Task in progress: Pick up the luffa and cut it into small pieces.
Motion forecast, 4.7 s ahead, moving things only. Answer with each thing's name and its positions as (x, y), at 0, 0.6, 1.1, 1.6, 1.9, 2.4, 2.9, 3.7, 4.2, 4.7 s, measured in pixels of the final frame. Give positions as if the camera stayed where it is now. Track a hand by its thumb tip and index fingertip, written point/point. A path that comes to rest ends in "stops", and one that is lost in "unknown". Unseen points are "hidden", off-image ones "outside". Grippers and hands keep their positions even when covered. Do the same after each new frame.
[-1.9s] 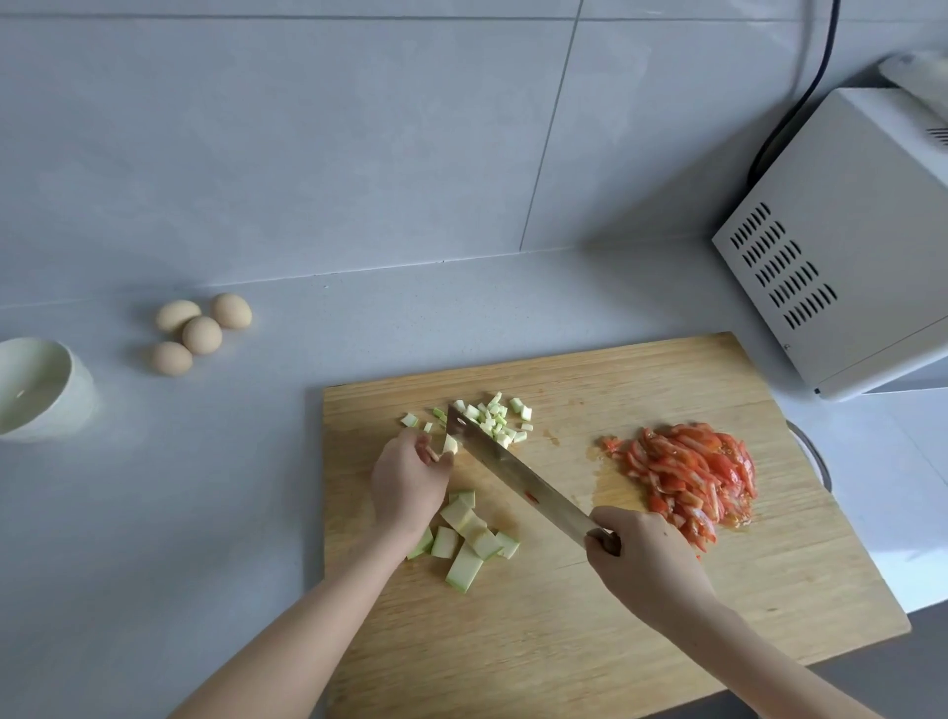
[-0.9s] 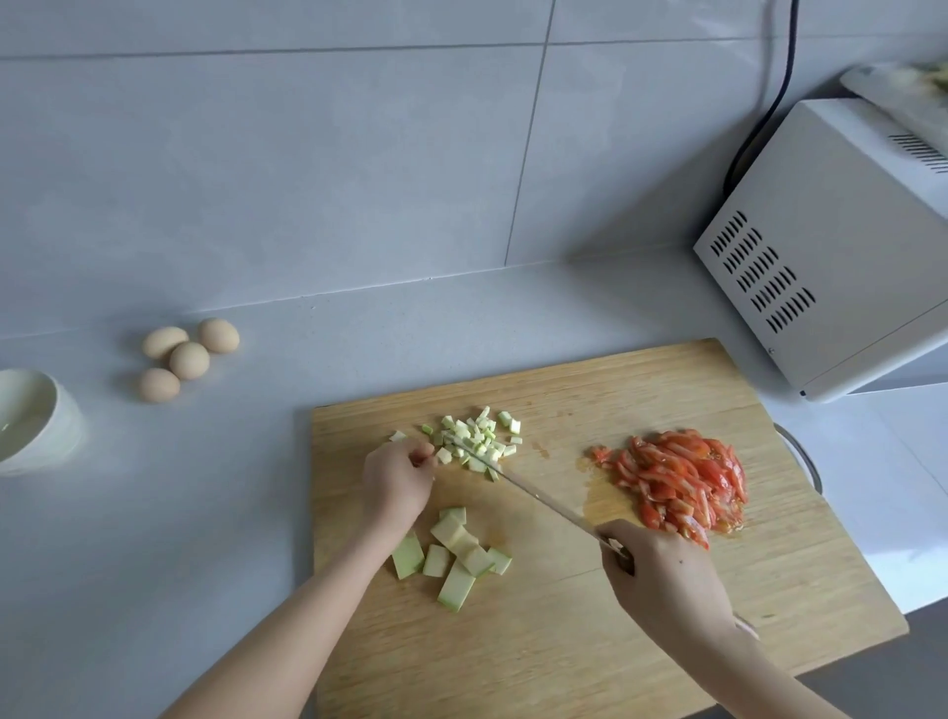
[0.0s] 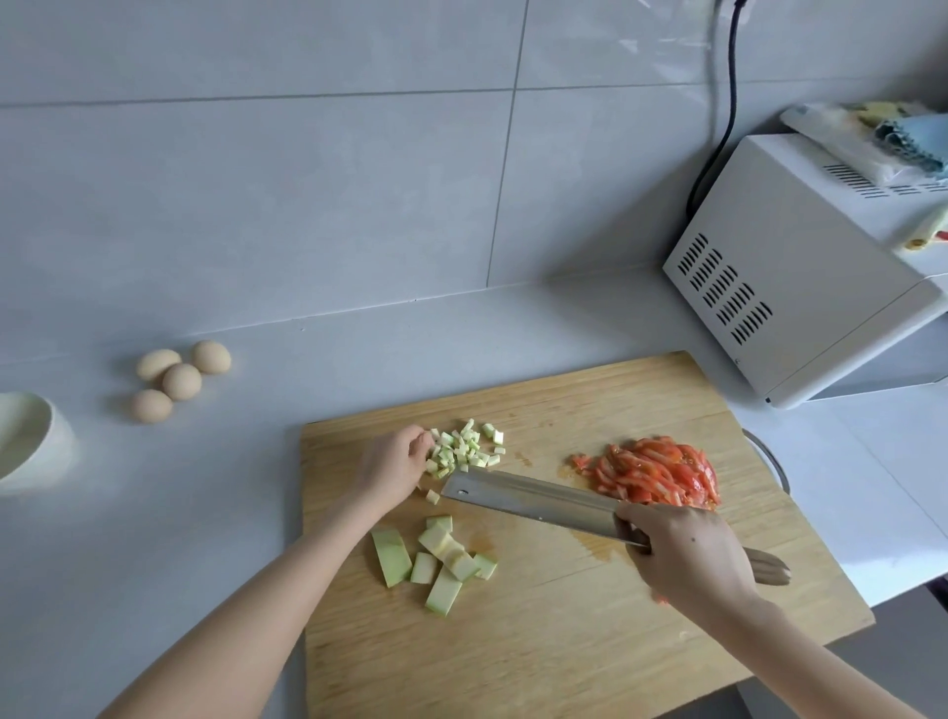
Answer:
cleaver with wooden handle: (551, 506) (546, 508) (531, 522) (521, 515) (519, 520) (511, 536) (496, 528) (456, 520) (447, 484) (455, 515)
stack of long luffa slices: (391, 556) (391, 556) (433, 555) (397, 554) (401, 545) (363, 534) (371, 516) (407, 523) (420, 509) (426, 516)
left hand: (431, 433)/(431, 447) (439, 478)/(424, 510) (442, 553)/(429, 542) (384, 550)/(379, 574) (390, 535)/(390, 570) (364, 530)/(358, 546) (371, 526)/(366, 518) (419, 543)/(408, 533) (416, 509)/(413, 524) (414, 512)/(423, 521)
right hand: (649, 562)/(642, 556) (622, 557)/(627, 580) (594, 575)/(608, 598) (587, 558)/(604, 584) (582, 563)/(597, 586) (577, 550)/(572, 568) (565, 569)/(583, 596) (526, 551)/(535, 586) (511, 535)/(523, 561) (528, 550)/(532, 578)

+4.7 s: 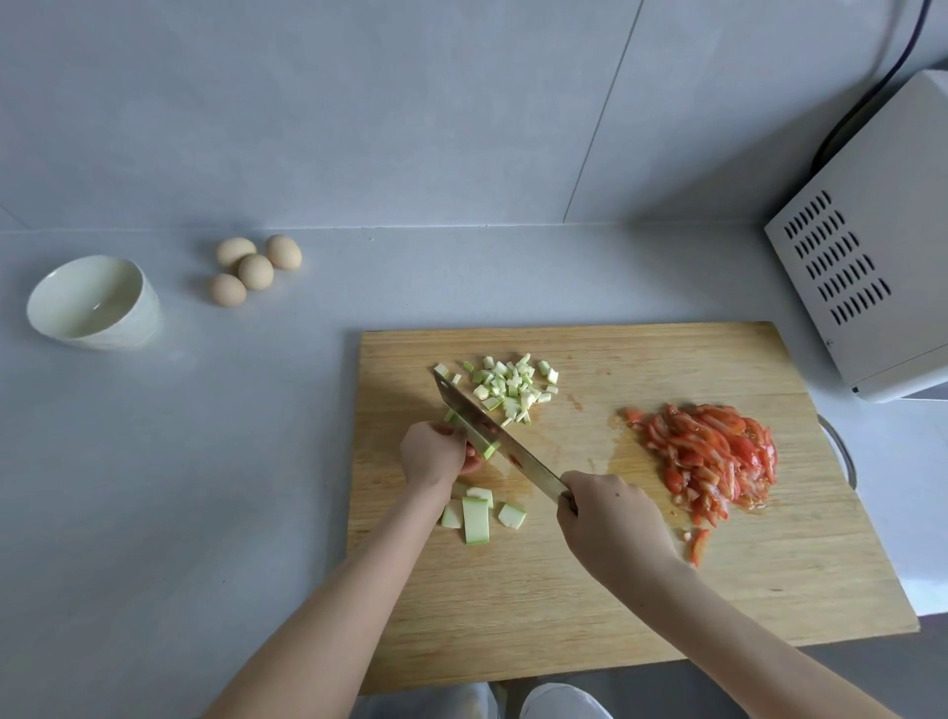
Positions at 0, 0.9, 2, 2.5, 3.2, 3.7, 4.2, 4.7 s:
cleaver with wooden handle: (504, 440) (531, 436) (556, 430) (519, 422) (510, 417) (500, 419) (495, 434) (483, 427)
stack of long luffa slices: (474, 436) (480, 445) (465, 418) (463, 420) (461, 407) (452, 410) (447, 413) (445, 417)
left hand: (460, 432)/(468, 441) (436, 385)/(467, 404) (453, 434)/(450, 405) (467, 450)/(438, 426) (463, 434)/(442, 402) (442, 426)/(425, 413) (441, 436)/(431, 420) (444, 437)/(429, 427)
right hand: (571, 486)/(571, 513) (569, 507)/(580, 532) (604, 490)/(617, 517) (580, 467)/(582, 494) (570, 460)/(572, 488) (560, 464)/(561, 492) (558, 484)/(563, 513) (549, 472)/(552, 501)

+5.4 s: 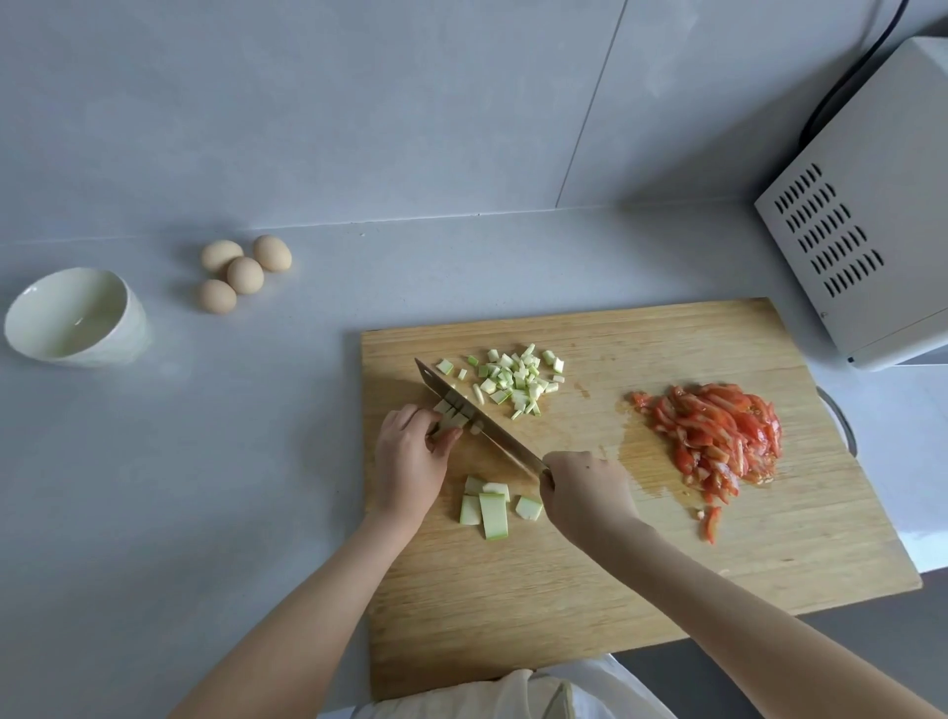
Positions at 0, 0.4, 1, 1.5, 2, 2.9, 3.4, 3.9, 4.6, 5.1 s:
cleaver with wooden handle: (489, 426) (492, 431) (474, 429) (470, 429) (478, 415) (454, 430) (486, 412) (537, 408) (588, 426) (595, 415)
stack of long luffa slices: (452, 417) (450, 424) (450, 430) (452, 433) (446, 434) (440, 442) hidden hidden hidden hidden
pile of diced luffa: (515, 378) (515, 378) (515, 378) (515, 378) (515, 378) (515, 378) (515, 378) (535, 367) (516, 396) (515, 379)
left hand: (456, 434)/(440, 430) (445, 438)/(441, 430) (444, 435)/(445, 433) (443, 436)/(442, 433) (435, 438)/(434, 431) (421, 443)/(425, 441) (453, 440)/(453, 427) (459, 439)/(451, 436) (534, 350)/(511, 371) (474, 335)/(482, 343)
right hand: (555, 467)/(559, 493) (562, 474)/(568, 505) (543, 470)/(544, 497) (538, 470)/(542, 498) (542, 466)/(552, 492) (524, 467)/(533, 495) (545, 454)/(555, 477) (582, 466)/(590, 487) (605, 486)/(627, 495) (662, 472)/(665, 495)

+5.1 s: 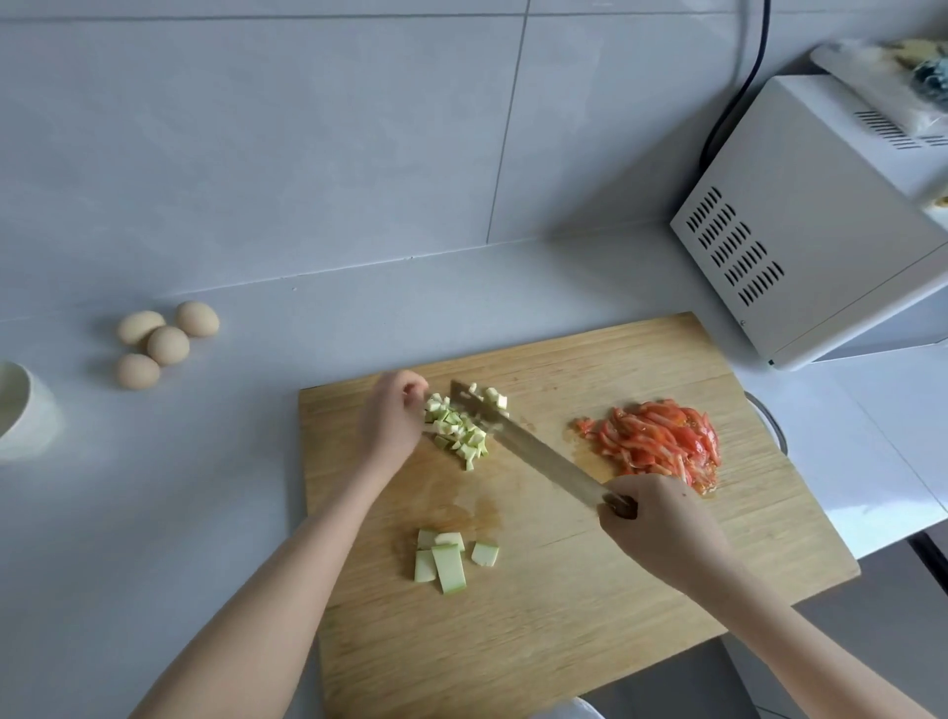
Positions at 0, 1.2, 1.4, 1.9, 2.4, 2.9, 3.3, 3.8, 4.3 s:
cleaver with wooden handle: (536, 452) (561, 472) (572, 462) (524, 506) (501, 522) (487, 545) (486, 550) (470, 542) (459, 558)
bunch of short luffa slices: (449, 560) (449, 560) (449, 560) (451, 558) (470, 552) (466, 557) (469, 557) (470, 557) (452, 569)
pile of diced luffa: (459, 421) (482, 410) (470, 423) stops
left hand: (413, 382)/(423, 389) (482, 391)/(464, 382) (434, 379)/(427, 397) (445, 561)/(425, 523) (450, 544)/(423, 526) (441, 540)/(428, 518) (440, 543)/(442, 544) (447, 543)/(446, 541) (408, 552)/(414, 555)
right hand: (605, 502)/(610, 526) (660, 519)/(646, 511) (670, 518)/(648, 500) (599, 554)/(594, 559) (565, 567)/(576, 587) (544, 606)/(565, 642) (540, 614)/(560, 657) (515, 604)/(524, 641) (512, 628)/(531, 676)

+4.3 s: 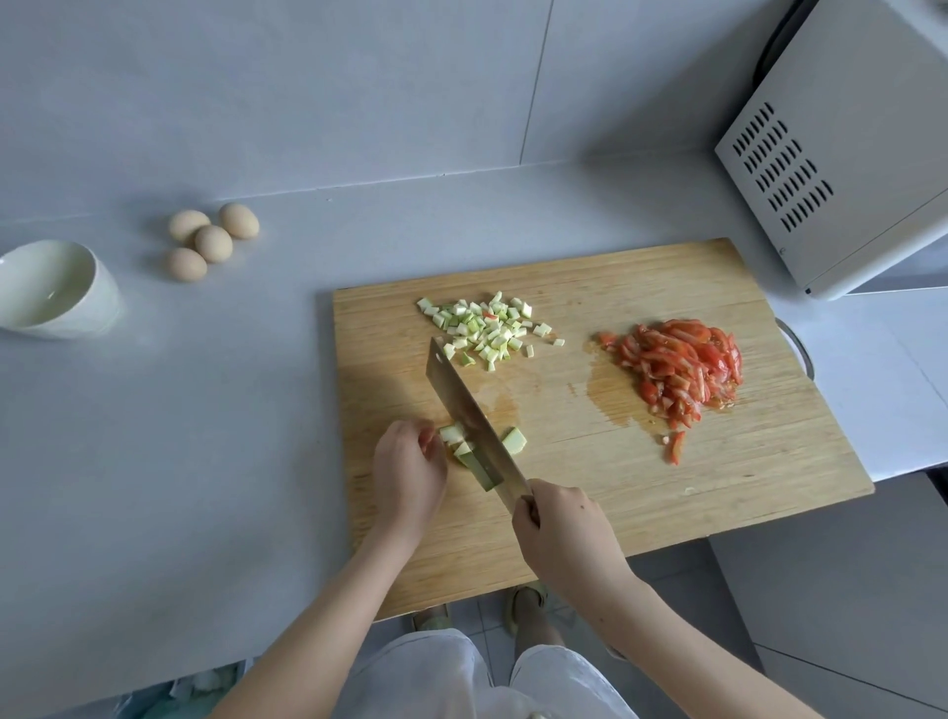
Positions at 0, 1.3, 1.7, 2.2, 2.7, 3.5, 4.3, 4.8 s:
cleaver with wooden handle: (478, 430) (512, 409) (535, 439) (531, 423) (573, 401) (561, 406) (508, 402) (489, 402)
bunch of short luffa slices: (471, 452) (467, 441) (504, 439) (485, 425) (455, 443) (467, 406) (470, 419) (467, 416)
left hand: (431, 436)/(436, 440) (444, 429)/(444, 435) (500, 447)/(496, 448) (476, 407)/(485, 410) (440, 411)/(464, 409) (489, 452)/(461, 410) (453, 421)/(453, 423) (449, 427)/(451, 422)
right hand: (524, 494)/(539, 528) (560, 477)/(580, 510) (590, 498)/(610, 527) (580, 495)/(611, 524) (592, 464)/(604, 481) (616, 456)/(635, 483) (574, 437)/(589, 461) (557, 439)/(572, 463)

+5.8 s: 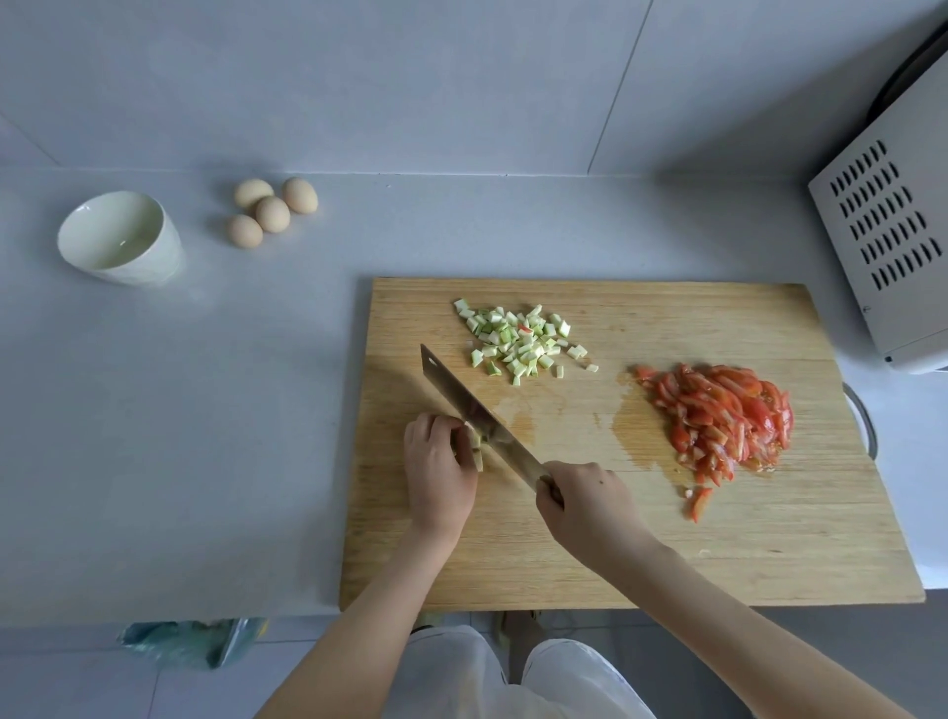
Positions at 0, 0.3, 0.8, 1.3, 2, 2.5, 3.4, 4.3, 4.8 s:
cleaver with wooden handle: (486, 424) (480, 433) (477, 448) (471, 446) (458, 453) (458, 457) (440, 468) (561, 379) (585, 372)
bunch of short luffa slices: (474, 445) (473, 455) (461, 458) (459, 464) (454, 466) (451, 468) (459, 460) (488, 438) (507, 424)
left hand: (459, 433)/(462, 434) (458, 438)/(461, 438) (437, 454)/(442, 444) (438, 462)/(442, 453) (429, 472)/(433, 464) (423, 471)/(429, 466) (421, 478)/(427, 473) (563, 394)/(520, 364) (498, 288)/(481, 325)
right hand: (547, 477)/(559, 508) (537, 484)/(550, 514) (536, 495)/(550, 529) (533, 497)/(545, 531) (519, 502)/(530, 538) (520, 508)/(531, 546) (498, 522)/(507, 557) (563, 439)/(572, 449) (617, 443)/(631, 474)

